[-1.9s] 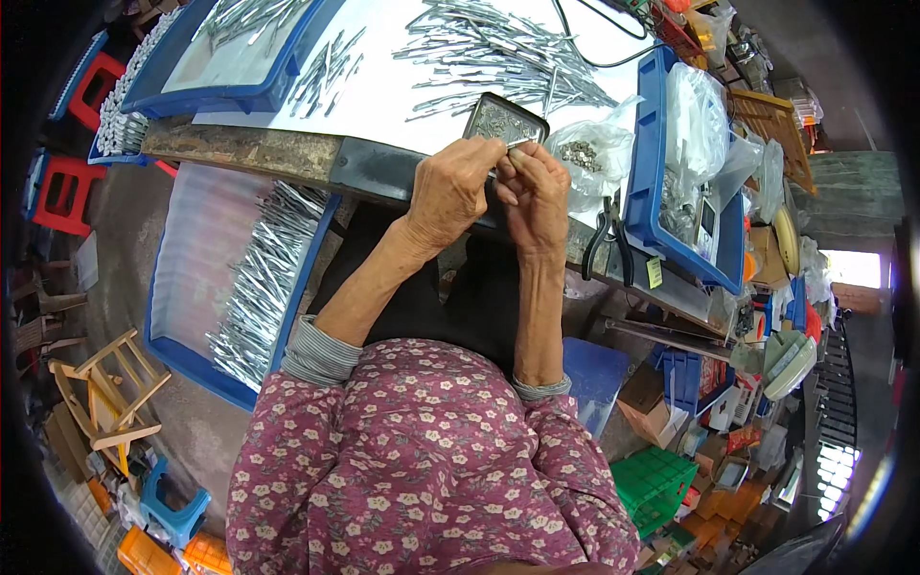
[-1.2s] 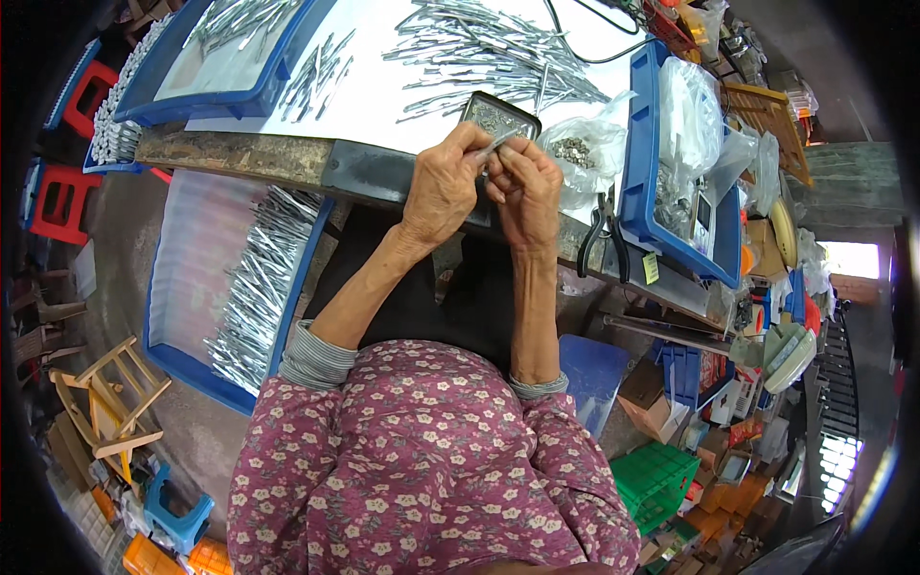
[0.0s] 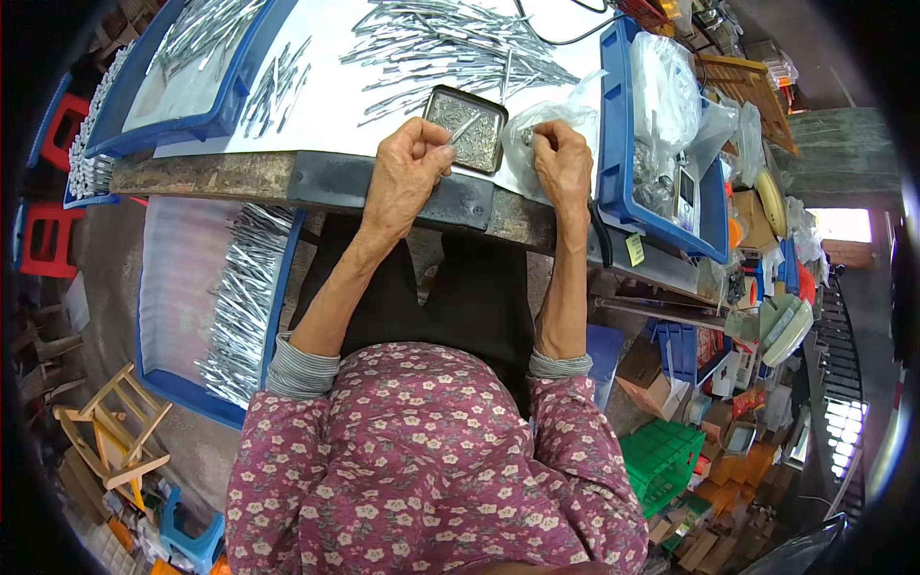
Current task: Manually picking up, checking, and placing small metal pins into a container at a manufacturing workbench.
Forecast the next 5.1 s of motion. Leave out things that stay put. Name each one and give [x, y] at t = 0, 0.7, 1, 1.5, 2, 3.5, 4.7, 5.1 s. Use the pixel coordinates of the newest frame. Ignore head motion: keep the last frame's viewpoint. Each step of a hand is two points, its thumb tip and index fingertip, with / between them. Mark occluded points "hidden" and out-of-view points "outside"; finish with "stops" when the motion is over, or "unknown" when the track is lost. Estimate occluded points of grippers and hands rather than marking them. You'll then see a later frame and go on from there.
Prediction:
slim silver metal pin: [460, 131] [462, 134] [457, 134] [456, 134] [452, 134] [445, 125] [448, 114] [454, 121]
left hand: [451, 150]/[450, 147] [446, 149]/[451, 146] [443, 148]/[450, 143] [439, 148]/[448, 146] [437, 147]/[444, 143] [429, 140]/[432, 133] [430, 130]/[438, 129] [432, 129]/[441, 129]
right hand: [546, 135]/[542, 132] [540, 132]/[545, 136] [530, 132]/[531, 130] [463, 146]/[470, 131] [456, 145]/[466, 130] [451, 133]/[465, 107] [456, 119]/[452, 117] [462, 118]/[451, 112]

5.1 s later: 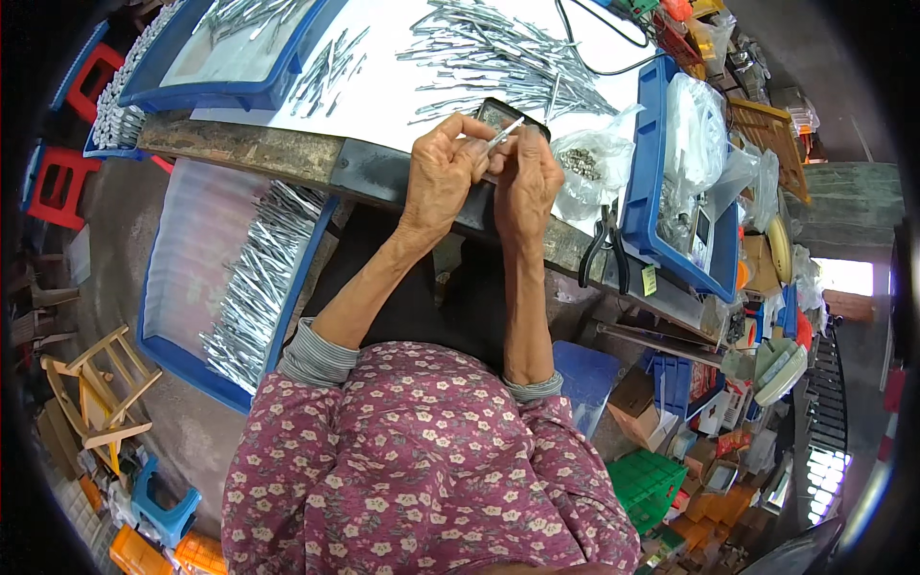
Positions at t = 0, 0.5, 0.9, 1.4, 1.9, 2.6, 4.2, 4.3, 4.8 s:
slim silver metal pin: [502, 135] [497, 131] [504, 136] [383, 71] [335, 42] hidden hidden hidden hidden
left hand: [481, 140]/[490, 142] [481, 144]/[485, 140] [486, 150]/[489, 151] [382, 76]/[386, 72] [338, 68]/[346, 55] [445, 101]/[444, 94] [475, 151]/[481, 143] stops
right hand: [509, 134]/[498, 126] [493, 135]/[506, 120] [508, 131]/[520, 119] [508, 148]/[509, 135] [489, 140]/[492, 136] [501, 140]/[508, 139] [515, 146]/[513, 137] [511, 147]/[512, 136] [508, 142]/[519, 137]

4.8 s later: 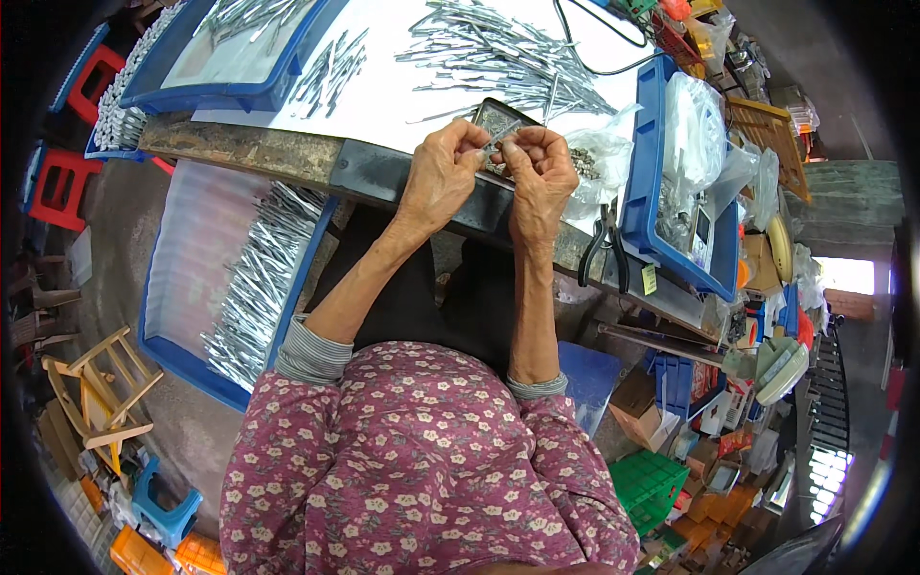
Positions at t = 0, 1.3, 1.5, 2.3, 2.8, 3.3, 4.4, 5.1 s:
slim silver metal pin: [497, 139] [494, 140] [496, 141] [499, 142] [500, 144] [505, 147] [502, 148] [510, 156]
left hand: [476, 155]/[482, 149] [485, 149]/[486, 149] [485, 152]/[488, 150] [485, 155]/[486, 156] [483, 151]/[482, 150] [483, 152]/[484, 150] [492, 168]/[489, 163] [491, 166]/[499, 160]
right hand: [510, 142]/[520, 137] [506, 147]/[517, 145] [506, 150]/[517, 143] [505, 150]/[519, 143] [503, 150]/[517, 144] [516, 154]/[524, 144] [527, 155]/[526, 150] [578, 170]/[579, 159]

